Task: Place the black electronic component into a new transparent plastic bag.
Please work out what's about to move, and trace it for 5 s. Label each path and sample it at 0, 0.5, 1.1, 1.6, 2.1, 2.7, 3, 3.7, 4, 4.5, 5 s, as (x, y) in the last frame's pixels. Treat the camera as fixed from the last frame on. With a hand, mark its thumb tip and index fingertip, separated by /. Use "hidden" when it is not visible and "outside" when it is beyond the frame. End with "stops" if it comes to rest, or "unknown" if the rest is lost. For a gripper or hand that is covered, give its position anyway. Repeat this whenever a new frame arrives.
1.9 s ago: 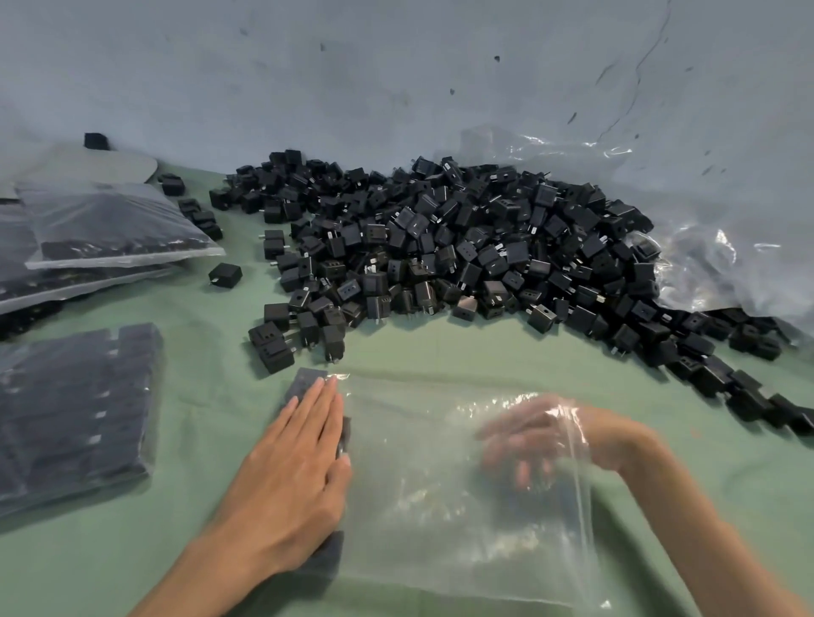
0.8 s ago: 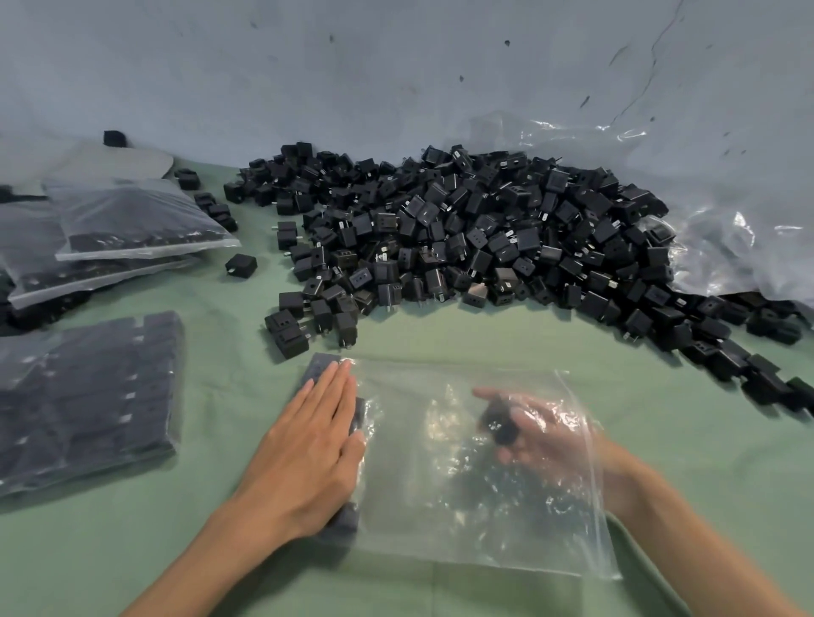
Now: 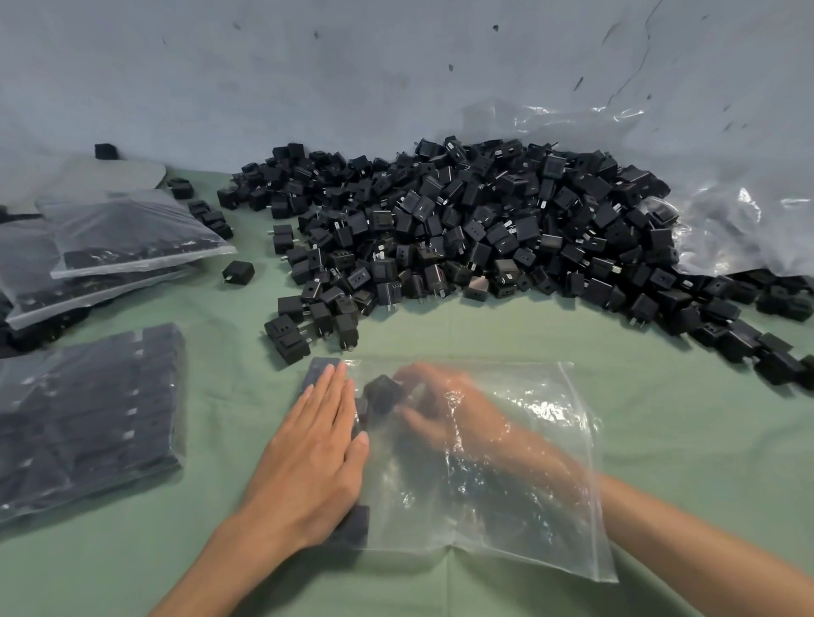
transparent zip bag: (452, 461) (452, 459) (449, 463) (448, 462) (452, 459) (453, 460) (450, 451) (444, 444) (450, 452) (449, 458) (444, 457)
black plug adapter: (382, 394) (376, 393) (363, 398) hidden hidden hidden hidden hidden hidden hidden hidden
black plug adapter: hidden hidden hidden hidden (560, 281) (586, 345) (537, 409) (417, 390) (397, 394) (391, 388) (385, 375)
left hand: (355, 430)/(347, 357) (354, 429)/(347, 358) (356, 429)/(345, 357) (372, 414)/(367, 351) (367, 438)/(355, 396) (369, 433)/(354, 388) (375, 416)/(362, 358) (373, 420)/(361, 386) (372, 416)/(364, 383) (371, 415)/(364, 376) (375, 419)/(381, 381)
right hand: (400, 400)/(392, 377) (379, 397)/(370, 381) (387, 396)/(362, 382) (411, 419)/(372, 382) (561, 272)/(548, 284) (558, 354)/(556, 359) (516, 429)/(494, 387) (409, 404)/(387, 374) (391, 392)/(389, 377) (392, 395)/(380, 387) (380, 381)/(381, 362)

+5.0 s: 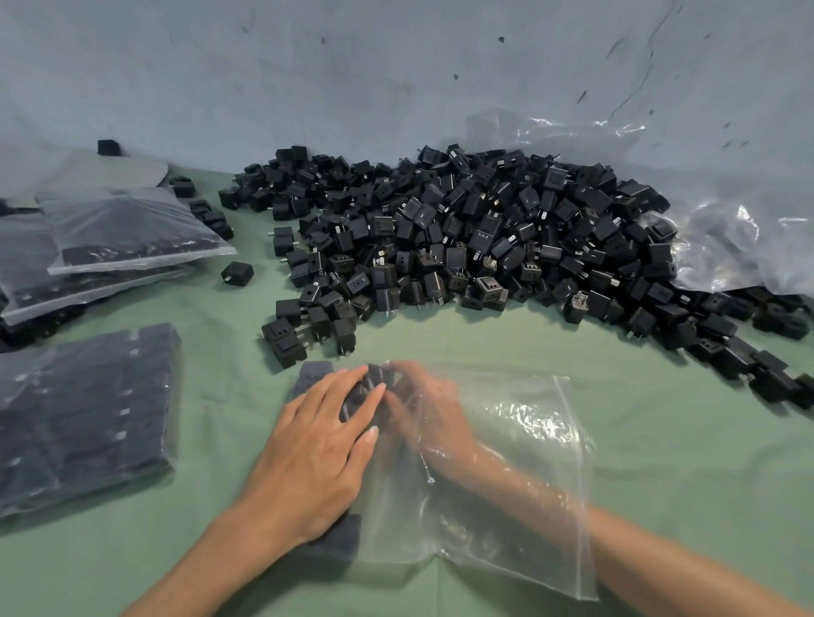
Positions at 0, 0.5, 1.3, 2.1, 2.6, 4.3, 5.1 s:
transparent zip bag: (439, 467) (435, 468) (421, 465) (419, 465) (418, 468) (418, 474) (422, 474)
black plug adapter: (382, 382) (380, 381) (371, 375) (353, 377) hidden hidden hidden
left hand: (371, 426)/(377, 388) (375, 430)/(377, 379) (381, 367)/(374, 338) (361, 359)/(373, 363) (378, 359)/(375, 371) (401, 382)/(393, 354) (401, 387)/(393, 358)
right hand: (377, 388)/(377, 368) (381, 385)/(383, 374) (400, 373)/(390, 349) (389, 388)/(360, 359) (381, 409)/(371, 391) (356, 452)/(367, 401) (375, 552)/(345, 430)

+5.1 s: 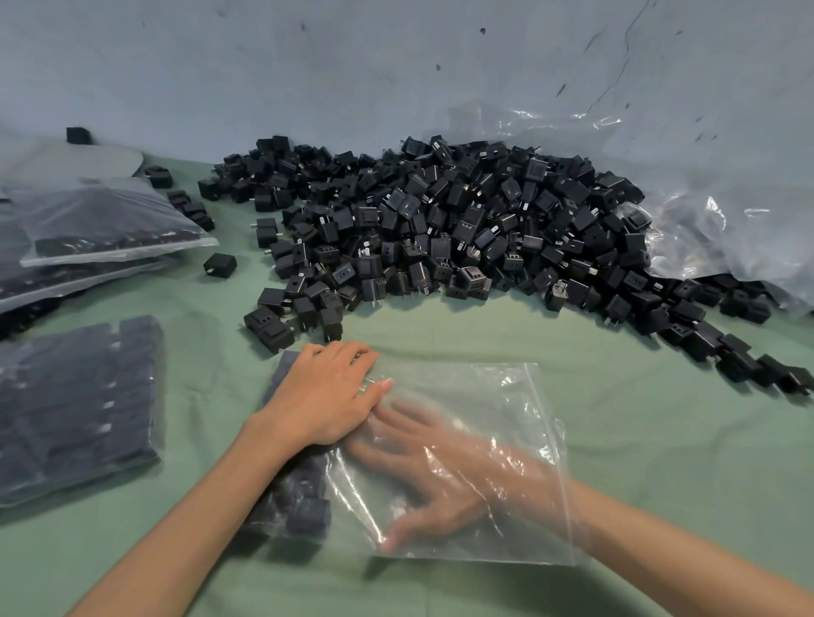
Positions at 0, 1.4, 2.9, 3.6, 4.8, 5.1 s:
black plug adapter: (331, 324) (331, 327) (387, 469) (352, 519) (343, 513) (331, 516)
left hand: (388, 375)/(380, 346) (388, 375)/(382, 350) (389, 375)/(380, 354) (396, 381)/(382, 352) (407, 385)/(394, 362) (407, 382)/(393, 361)
right hand: (365, 532)/(335, 417) (332, 316)/(348, 326) (399, 468)/(366, 428) (357, 510)/(358, 500) (365, 503)/(352, 508) (466, 495)/(427, 489)

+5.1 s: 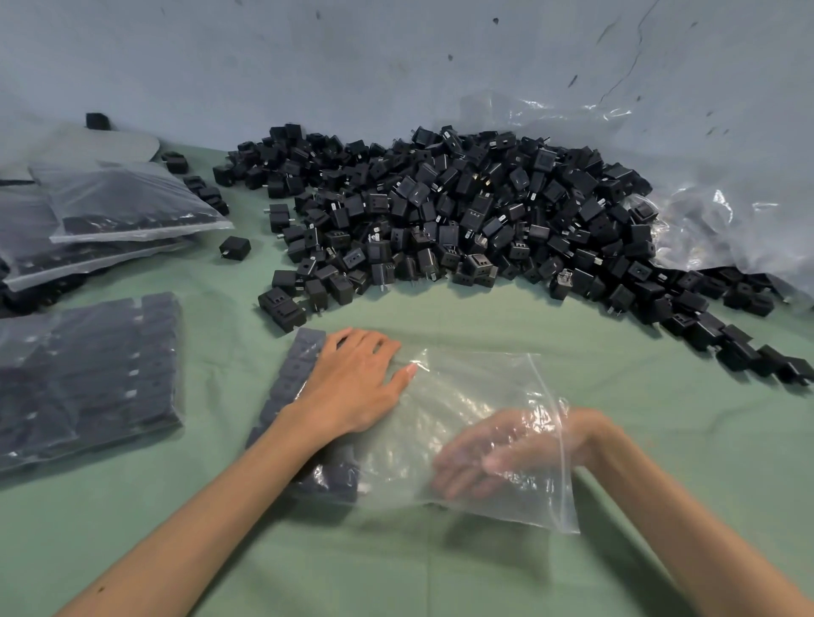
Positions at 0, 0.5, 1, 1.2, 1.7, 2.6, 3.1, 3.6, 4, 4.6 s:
black plug adapter: (561, 284) (558, 278) (563, 301) (562, 343) (489, 423) (382, 427) (399, 454) (373, 427) (364, 452) (349, 450)
left hand: (413, 361)/(400, 342) (413, 363)/(399, 341) (414, 362)/(400, 341) (415, 362)/(400, 340) (381, 324)/(380, 334) (371, 332)/(349, 360) stops
right hand: (468, 464)/(430, 460) (538, 285)/(547, 263) (553, 303)/(558, 300) (547, 318)/(546, 334) (502, 428)/(463, 399) (406, 413)/(379, 377) (396, 482)/(380, 441) (391, 423)/(368, 389) (383, 437)/(357, 416) (372, 434)/(372, 433)

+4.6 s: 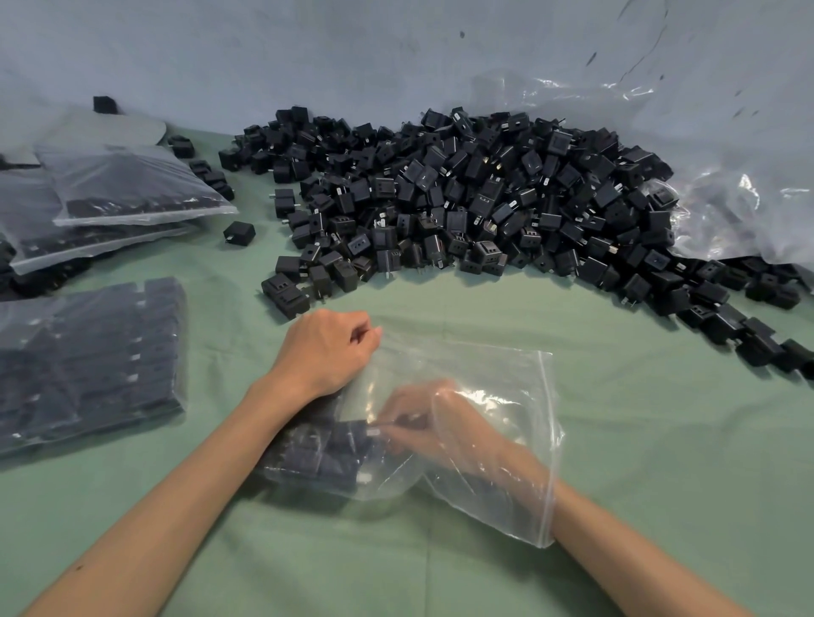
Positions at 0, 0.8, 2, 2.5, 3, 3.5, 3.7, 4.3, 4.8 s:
black plug adapter: (636, 289) (636, 289) (630, 295) (605, 334) (530, 406) (400, 401) (366, 413) (356, 418) (352, 416)
right hand: (373, 423)/(374, 422) (381, 431)/(372, 425) (614, 305)/(623, 287) (585, 335)/(589, 326) (525, 415)/(482, 391) (400, 414)/(378, 387) (395, 397)/(368, 377) (391, 413)/(377, 394) (552, 393)/(542, 409)

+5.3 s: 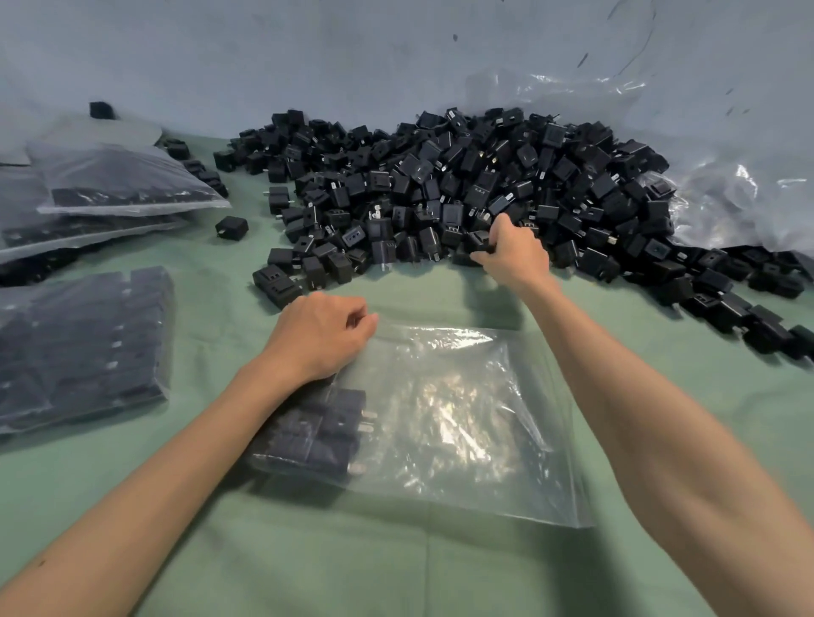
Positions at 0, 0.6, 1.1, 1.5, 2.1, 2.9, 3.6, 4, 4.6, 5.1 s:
transparent zip bag: (420, 413) (415, 396) (416, 398) (417, 392) (411, 400) (417, 394) (417, 405) (424, 408) (423, 407) (417, 405)
black plug adapter: (485, 244) (532, 409) (486, 416) (411, 388) (363, 374) (353, 377) stops
black plug adapter: hidden hidden hidden hidden hidden hidden hidden (573, 247) (572, 251) (598, 409)
black plug adapter: hidden hidden hidden hidden hidden (560, 261) (560, 261) (560, 261) (548, 256) (526, 318)
right hand: (474, 253)/(496, 242) (530, 399)/(498, 370) (481, 408)/(461, 376) (417, 387)/(390, 378) (377, 382)/(360, 381) (536, 421)/(486, 409) (587, 278)/(579, 270) (561, 271)/(560, 247) (558, 279)/(569, 267) (579, 426)/(575, 429)

